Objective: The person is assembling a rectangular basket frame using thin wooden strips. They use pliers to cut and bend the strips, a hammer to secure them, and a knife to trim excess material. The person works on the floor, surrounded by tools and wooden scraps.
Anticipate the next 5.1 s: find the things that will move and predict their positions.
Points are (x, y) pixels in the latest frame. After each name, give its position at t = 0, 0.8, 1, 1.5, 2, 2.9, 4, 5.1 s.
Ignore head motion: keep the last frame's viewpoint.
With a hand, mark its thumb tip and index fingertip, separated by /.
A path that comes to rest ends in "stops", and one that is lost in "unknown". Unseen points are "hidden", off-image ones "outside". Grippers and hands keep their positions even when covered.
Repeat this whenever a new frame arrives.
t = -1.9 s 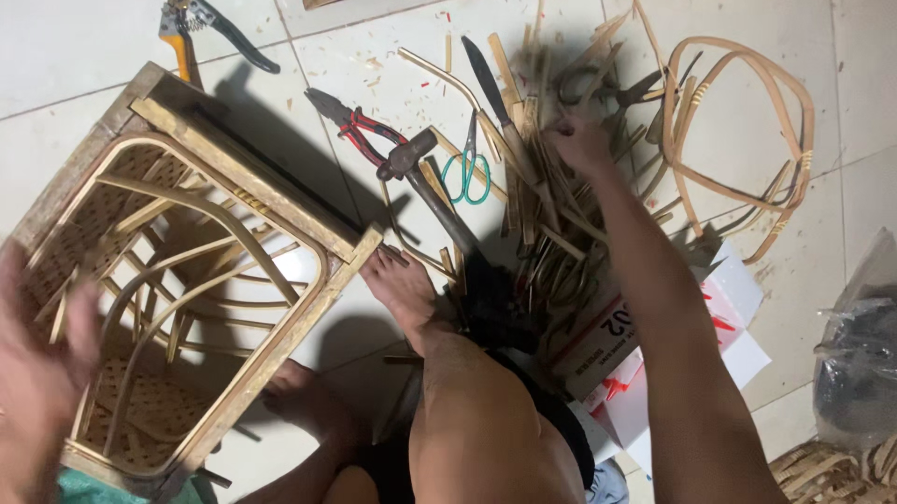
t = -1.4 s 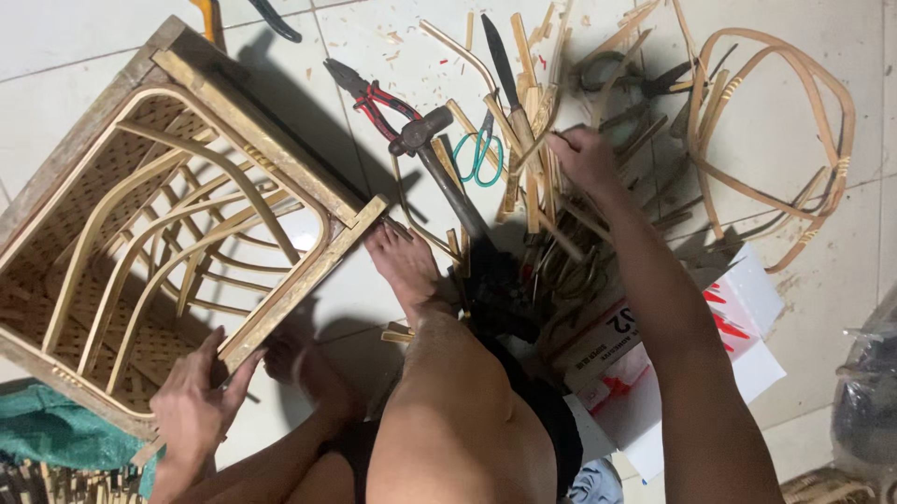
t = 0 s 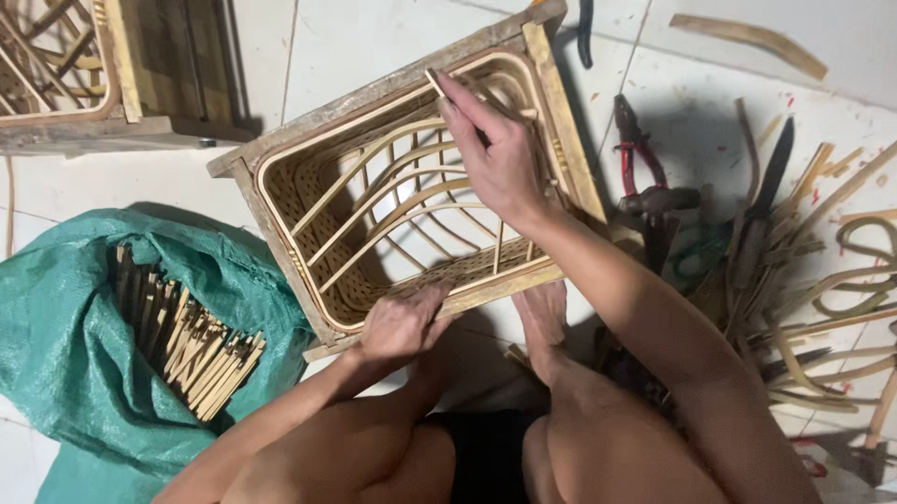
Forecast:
woven basket in wooden frame: (413, 189) (414, 184) (408, 185) (397, 177) (424, 170) (404, 163) (431, 182) (442, 174)
thin bamboo strip: hidden hidden hidden hidden hidden (703, 284) (474, 178) (453, 182)
left hand: (452, 317)/(447, 282) (394, 103)/(427, 61) (400, 91)/(428, 55) (365, 114)/(325, 124) (383, 160)/(358, 126) (408, 310)/(384, 277) (443, 315)/(440, 285) (388, 161)/(384, 120)
right hand: (447, 109)/(443, 71) (440, 114)/(435, 91) (437, 109)/(428, 84) (705, 97)/(725, 79) (715, 167)/(731, 165) (699, 284)/(697, 261) (408, 113)/(409, 76) (578, 172)/(585, 132)

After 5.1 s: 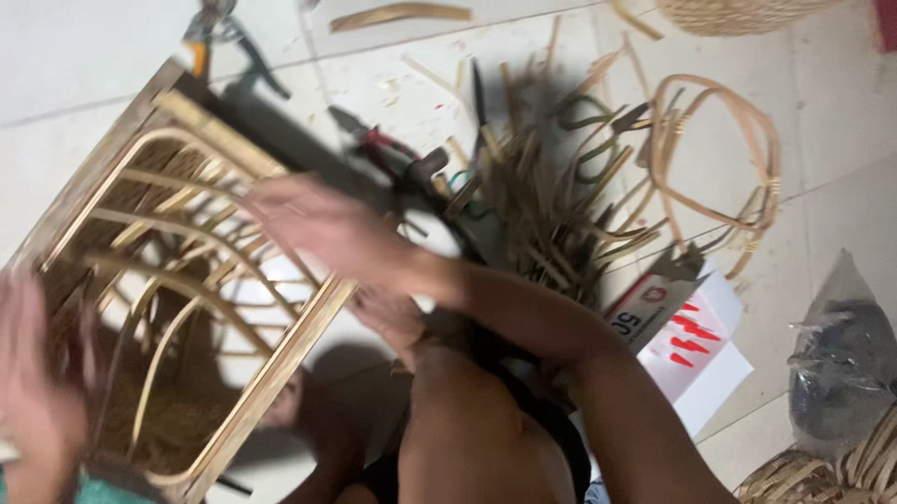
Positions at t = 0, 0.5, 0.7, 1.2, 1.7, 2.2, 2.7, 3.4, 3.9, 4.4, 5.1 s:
woven basket in wooden frame: (175, 294) (196, 285) (202, 282) (216, 275) (178, 293) (126, 331) (196, 281) (195, 267) (194, 261) (223, 257) (202, 255)
thin bamboo strip: hidden hidden outside outside (137, 315) (175, 303) (174, 307) (138, 318) stops
right hand: (289, 224)/(276, 186) (596, 12)/outside (614, 7)/outside outside (56, 304)/(20, 266) (95, 311)/(68, 287) (81, 315)/(46, 293) (571, 180)/(576, 172) (527, 164)/(533, 142) (67, 329)/(34, 300) (79, 325)/(56, 297)

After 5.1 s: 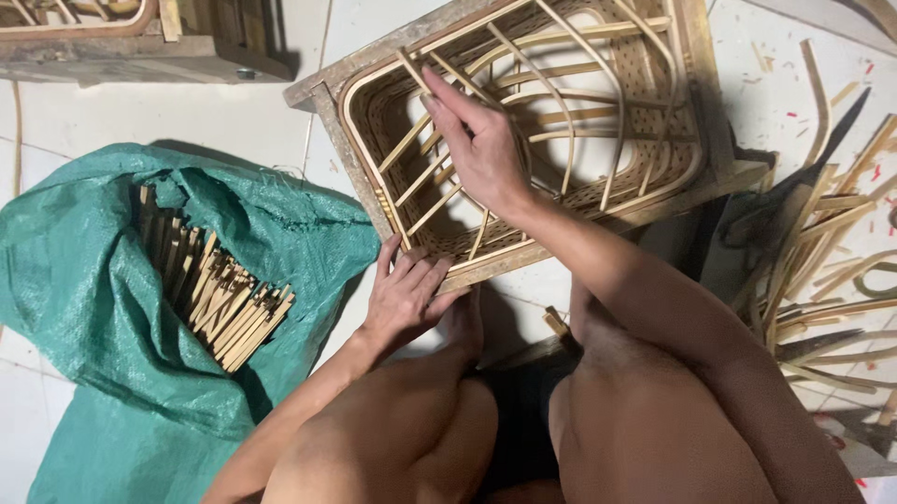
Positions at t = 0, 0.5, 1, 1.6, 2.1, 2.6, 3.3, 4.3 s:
woven basket in wooden frame: (519, 133) (531, 133) (509, 143) (505, 131) (514, 142) (521, 128) (533, 123) (531, 131)
dark metal hammer: (701, 253) (701, 253) (701, 253) (701, 260) (725, 240) (841, 239) (506, 196) (599, 262)
left hand: (460, 296)/(447, 264) (383, 104)/(413, 56) (405, 140)/(414, 99) (459, 290)/(461, 258) (464, 292)/(457, 255) (390, 237)/(360, 203) (338, 233)/(356, 210) (451, 288)/(432, 242)
right hand: (436, 122)/(431, 89) (440, 123)/(432, 97) (444, 163)/(447, 118) (711, 242)/(730, 238) (699, 231)/(726, 222) (836, 244)/(824, 242) (480, 220)/(500, 240) (586, 278)/(583, 249)

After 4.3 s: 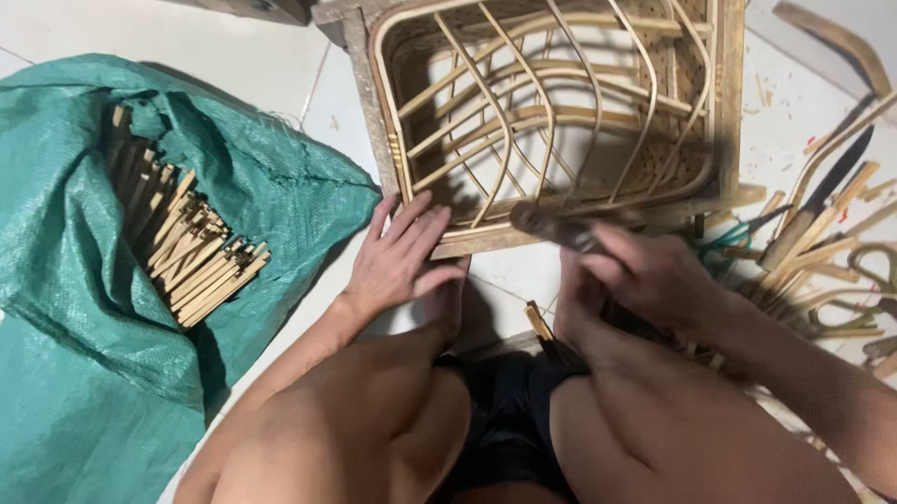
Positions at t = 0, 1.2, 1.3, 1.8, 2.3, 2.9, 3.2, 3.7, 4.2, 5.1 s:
woven basket in wooden frame: (544, 112) (526, 106) (536, 105) (533, 105) (541, 97) (541, 93) (539, 94) (529, 118) (517, 131) (504, 125)
dark metal hammer: (603, 249) (742, 256) (747, 253) (618, 265) (465, 201) (437, 99) (423, 76) outside outside outside
left hand: (446, 264)/(432, 213) (450, 258)/(467, 229) (454, 263)/(465, 228) (378, 197)/(378, 179) (352, 190)/(376, 180) (428, 212)/(365, 153) (436, 217)/(361, 144) (407, 200)/(363, 145) (402, 172)/(340, 104) outside
right hand: (587, 265)/(585, 236) (707, 253)/(724, 221) (717, 253)/(735, 222) (606, 281)/(614, 268) (446, 219)/(428, 182) (395, 111)/(380, 71) (388, 89)/(375, 46) outside outside outside

